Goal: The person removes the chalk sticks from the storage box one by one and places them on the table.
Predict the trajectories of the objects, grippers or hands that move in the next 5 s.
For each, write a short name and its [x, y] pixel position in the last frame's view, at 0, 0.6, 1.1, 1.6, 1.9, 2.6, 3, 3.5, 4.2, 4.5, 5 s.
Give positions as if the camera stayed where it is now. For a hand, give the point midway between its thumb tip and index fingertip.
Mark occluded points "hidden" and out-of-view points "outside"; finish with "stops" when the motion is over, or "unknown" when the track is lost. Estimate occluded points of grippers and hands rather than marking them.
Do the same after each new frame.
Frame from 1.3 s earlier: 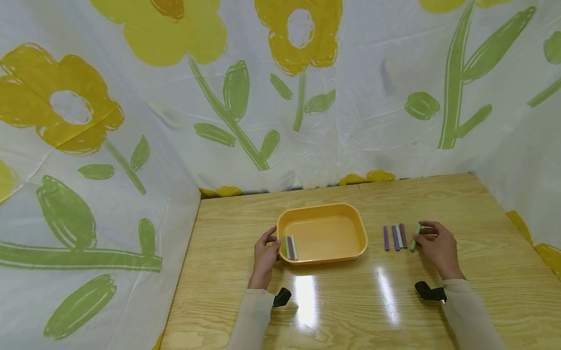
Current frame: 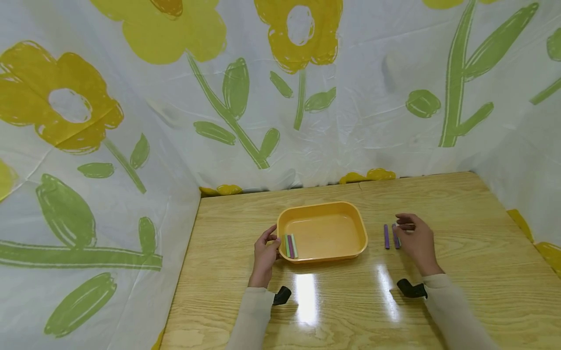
white chalk stick: [295, 246] [295, 246] [295, 246] [295, 246] [295, 246] [295, 246] [293, 243] [294, 244] [309, 234] [335, 230] [372, 229]
right hand: [395, 222] [346, 223] [314, 229] [294, 232] [288, 234] [289, 241] [289, 244] [290, 248] [306, 230] [333, 226] [372, 223]

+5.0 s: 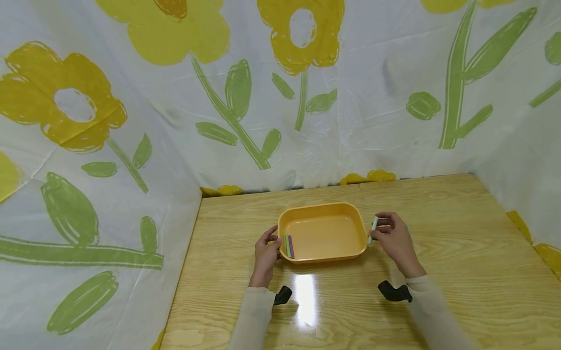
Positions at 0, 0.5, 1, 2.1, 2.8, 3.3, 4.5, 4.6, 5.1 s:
white chalk stick: [373, 229] [401, 230] [416, 234] [412, 234] stops
right hand: [372, 224] [402, 224] [418, 228] [417, 229] [369, 221] [321, 229] [286, 235] [287, 236] [288, 241]

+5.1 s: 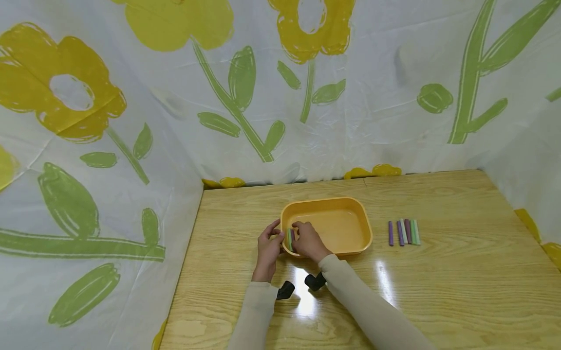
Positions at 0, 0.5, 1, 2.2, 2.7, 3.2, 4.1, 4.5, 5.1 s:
purple chalk stick: [293, 240] [293, 239] [295, 233] [423, 225] [429, 232] [421, 232] stops
right hand: [291, 236] [291, 241] [292, 231] [424, 218] [431, 227] [423, 223] [301, 232] [290, 235] [288, 238]

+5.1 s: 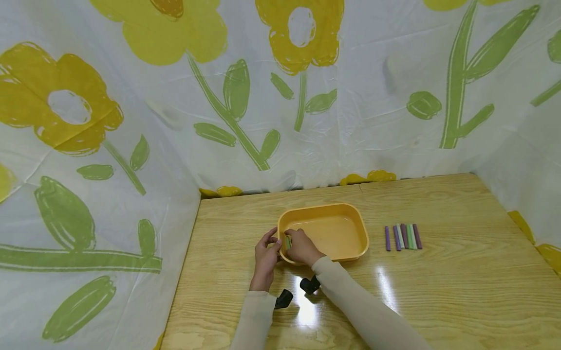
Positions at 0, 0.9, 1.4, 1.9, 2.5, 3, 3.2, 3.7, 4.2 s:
green chalk stick: [289, 242] [294, 238] [335, 231] [378, 230] [422, 233] stops
right hand: [285, 245] [291, 235] [332, 225] [378, 222] [423, 226] [425, 229] stops

